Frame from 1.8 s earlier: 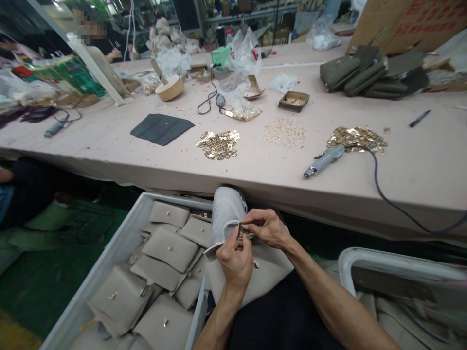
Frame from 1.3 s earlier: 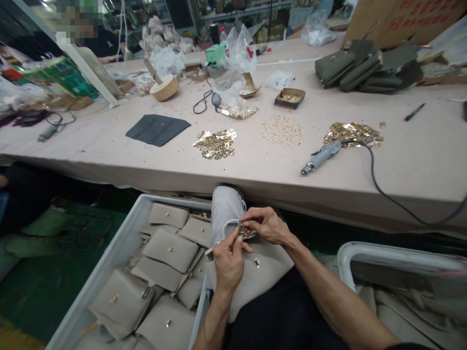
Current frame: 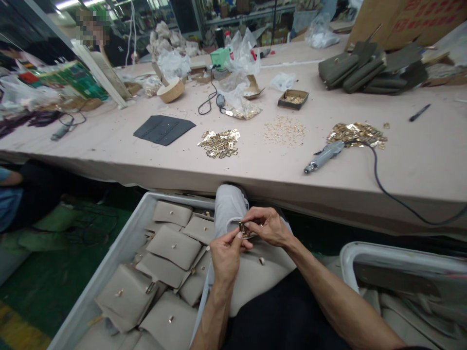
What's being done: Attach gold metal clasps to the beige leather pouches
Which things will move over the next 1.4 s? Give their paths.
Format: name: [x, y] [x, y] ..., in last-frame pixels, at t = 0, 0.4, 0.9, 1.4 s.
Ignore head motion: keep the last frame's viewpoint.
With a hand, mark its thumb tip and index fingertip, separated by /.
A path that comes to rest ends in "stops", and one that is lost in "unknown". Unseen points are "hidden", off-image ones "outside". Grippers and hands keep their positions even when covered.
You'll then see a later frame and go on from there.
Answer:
beige leather pouch: [258, 268] [257, 269] [256, 262] [255, 259]
left hand: [244, 233]/[244, 225] [244, 231]/[244, 225] [243, 227]/[244, 221] [243, 223]/[245, 220]

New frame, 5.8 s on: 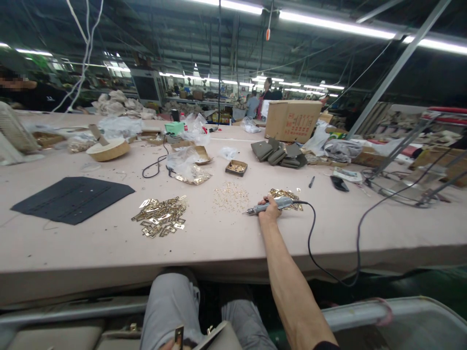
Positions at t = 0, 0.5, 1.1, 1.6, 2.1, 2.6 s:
gold metal clasp: hidden hidden [180, 339] [179, 348] outside outside
gray electric screwdriver: [271, 206] [271, 206] [274, 216] [223, 292] [217, 304] [205, 320]
right hand: [269, 194]/[271, 199] [270, 194]/[272, 199] [266, 206]/[267, 209] [205, 288]/[208, 292] [193, 305]/[197, 309] [162, 346]/outside

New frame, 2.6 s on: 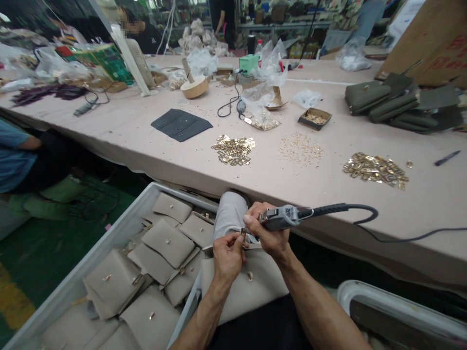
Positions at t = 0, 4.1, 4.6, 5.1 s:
beige leather pouch: [247, 282] hidden hidden [263, 256]
gray electric screwdriver: [276, 219] [347, 168] [348, 168] [353, 169]
right hand: [246, 217]/[255, 227] [348, 157]/[352, 162] [348, 157]/[352, 162] [355, 153]/[358, 162]

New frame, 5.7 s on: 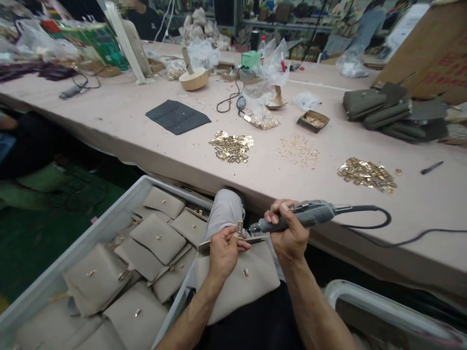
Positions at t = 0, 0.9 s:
gray electric screwdriver: [296, 217] [273, 229]
right hand: [283, 207]/[285, 211] [241, 230]/[247, 236]

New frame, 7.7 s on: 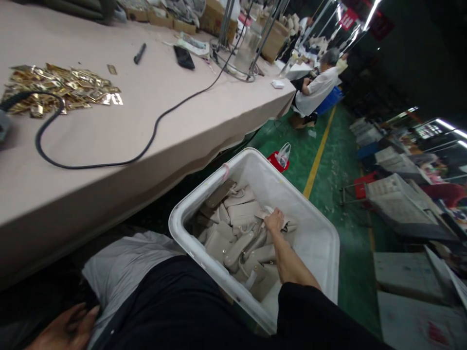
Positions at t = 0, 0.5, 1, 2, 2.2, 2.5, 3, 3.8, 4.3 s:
beige leather pouch: [279, 226] [279, 224] [276, 224] outside hidden hidden hidden hidden hidden
right hand: [269, 217]/[275, 211] [267, 218]/[273, 213] [261, 224]/[264, 224] unknown

